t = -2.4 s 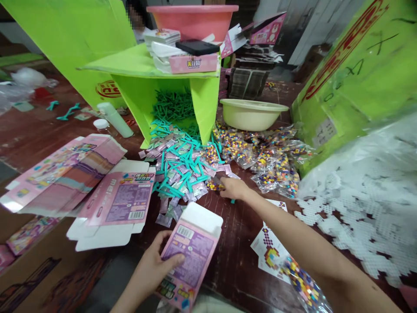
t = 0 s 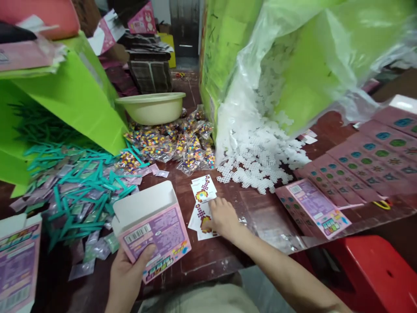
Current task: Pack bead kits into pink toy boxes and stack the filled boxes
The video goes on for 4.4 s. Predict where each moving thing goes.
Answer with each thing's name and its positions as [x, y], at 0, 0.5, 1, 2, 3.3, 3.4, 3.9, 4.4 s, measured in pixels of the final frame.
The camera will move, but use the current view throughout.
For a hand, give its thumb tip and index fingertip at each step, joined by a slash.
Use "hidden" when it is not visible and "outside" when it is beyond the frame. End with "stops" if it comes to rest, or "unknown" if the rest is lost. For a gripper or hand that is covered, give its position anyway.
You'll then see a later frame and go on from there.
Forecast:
pink toy box: [154, 235] [158, 228] [158, 239] [159, 257] [176, 269] [175, 270] [179, 274] [182, 272]
white pattern card: [204, 189] [204, 187] [259, 190] hidden hidden hidden hidden hidden
right hand: [205, 225]/[210, 206] [202, 207]/[201, 203] [263, 187]/[262, 179] [153, 271]/[122, 272] [189, 229]/[185, 206] [193, 238]/[188, 212] [184, 231]/[185, 229] [195, 228]/[199, 232]

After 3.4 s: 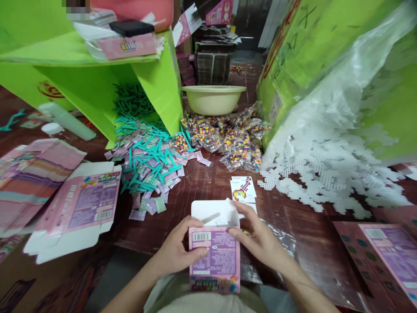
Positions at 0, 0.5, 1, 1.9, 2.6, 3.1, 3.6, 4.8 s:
pink toy box: [215, 250] [219, 254] [220, 254] [218, 259] [225, 262] hidden hidden [371, 225]
pink toy box: [79, 207] [79, 207] [79, 207] [79, 207] [79, 207] [111, 206] [129, 205] [214, 240]
left hand: [203, 248]/[202, 227] [199, 235]/[203, 218] [200, 234]/[203, 218] [202, 226]/[204, 226] [202, 235]/[202, 231] unknown
right hand: [232, 229]/[232, 203] [225, 219]/[224, 218] [235, 221]/[236, 226] [233, 238]/[227, 226] [234, 246]/[230, 235] unknown

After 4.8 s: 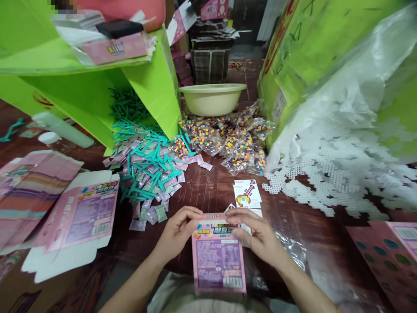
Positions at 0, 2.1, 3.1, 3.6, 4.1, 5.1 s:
pink toy box: [218, 255] hidden [178, 252] [188, 253] [200, 226] [199, 229]
teal plastic tool: hidden [242, 209] [228, 194] [198, 204] hidden hidden
white pattern card: [232, 227] [232, 227] [209, 207] [192, 211] hidden hidden
right hand: [232, 229]/[225, 221] [239, 216]/[242, 214] [211, 203]/[218, 208] [190, 214]/[201, 208] [219, 183]/[214, 176] [299, 201]/[309, 192]

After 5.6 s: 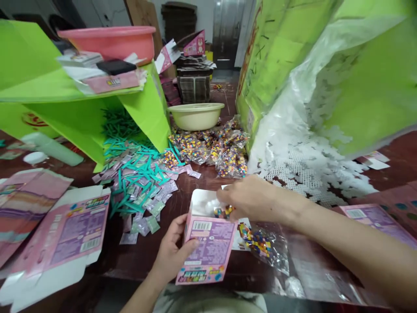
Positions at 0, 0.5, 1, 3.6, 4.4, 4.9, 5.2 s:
pink toy box: [208, 241] [193, 236] [201, 232] hidden [342, 215] stops
pink toy box: [65, 239] [65, 239] [65, 239] [77, 238] [201, 245] [209, 251] [210, 250]
clear bag of colored beads: [223, 211] [198, 211] hidden hidden hidden hidden hidden
white plastic pegboard: [212, 206] [184, 210] hidden hidden hidden hidden hidden
left hand: [198, 238]/[191, 216] [185, 241]/[179, 219] [194, 242]/[184, 220] [65, 224]/[59, 215] [189, 244]/[181, 211] [188, 222]/[190, 215] [193, 219]/[195, 220]
right hand: [223, 216]/[230, 206] [205, 209]/[197, 204] [203, 219]/[197, 203] [223, 223]/[208, 212] [219, 227]/[217, 204] [227, 226]/[221, 214] [218, 218]/[220, 220]

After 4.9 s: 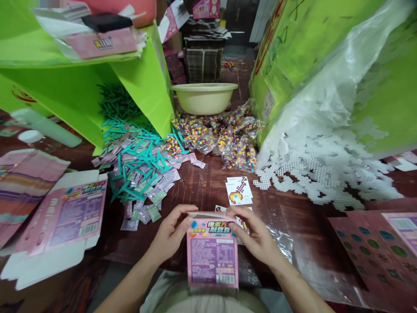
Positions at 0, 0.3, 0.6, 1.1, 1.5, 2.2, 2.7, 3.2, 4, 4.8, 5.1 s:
pink toy box: [212, 250] [214, 250] [213, 249] [184, 242] [178, 257] [158, 254] [152, 244] [141, 252] [147, 247] [172, 250] [173, 232]
white pattern card: [238, 191] [238, 191] [238, 191] [238, 191] [239, 192] [198, 170] [178, 148] [188, 159] hidden [162, 206] hidden
left hand: [190, 218]/[193, 210] [196, 216]/[198, 216] [196, 226]/[196, 219] [170, 252]/[170, 220] [171, 262]/[185, 219] [154, 270]/[155, 239] [151, 254]/[150, 237] [148, 245]/[145, 231] [152, 243]/[150, 232] [176, 237]/[168, 220] [174, 229]/[165, 218]
right hand: [233, 225]/[228, 212] [225, 216]/[225, 218] [228, 224]/[222, 217] [243, 203]/[241, 189] [236, 197]/[237, 187] [196, 169]/[197, 165] [177, 148]/[182, 146] [185, 158]/[187, 155] unknown

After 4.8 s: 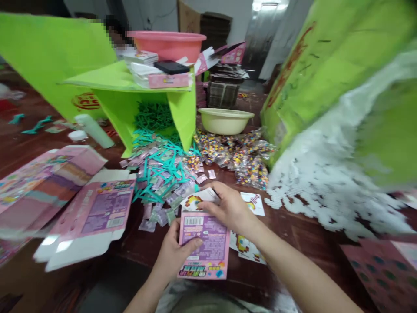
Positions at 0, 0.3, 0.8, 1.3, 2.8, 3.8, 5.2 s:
pink toy box: [204, 242] [195, 228] [198, 229] [208, 242] [224, 230] [229, 233] [252, 281]
clear bag of colored beads: [277, 259] [277, 259] [265, 253] [273, 202] [235, 212] hidden hidden
white plastic pegboard: hidden hidden hidden [276, 184] [226, 208] [225, 224] hidden
left hand: [200, 236]/[189, 221] [195, 230]/[185, 220] [200, 230]/[188, 219] [211, 244]/[195, 230] [215, 241]/[206, 225] [215, 250]/[198, 223] [206, 253]/[204, 245]
right hand: [197, 205]/[201, 193] [273, 189]/[275, 180] [270, 265]/[273, 243] [283, 197]/[270, 192] [243, 207]/[234, 200] [260, 238]/[267, 210] [276, 256]/[269, 253]

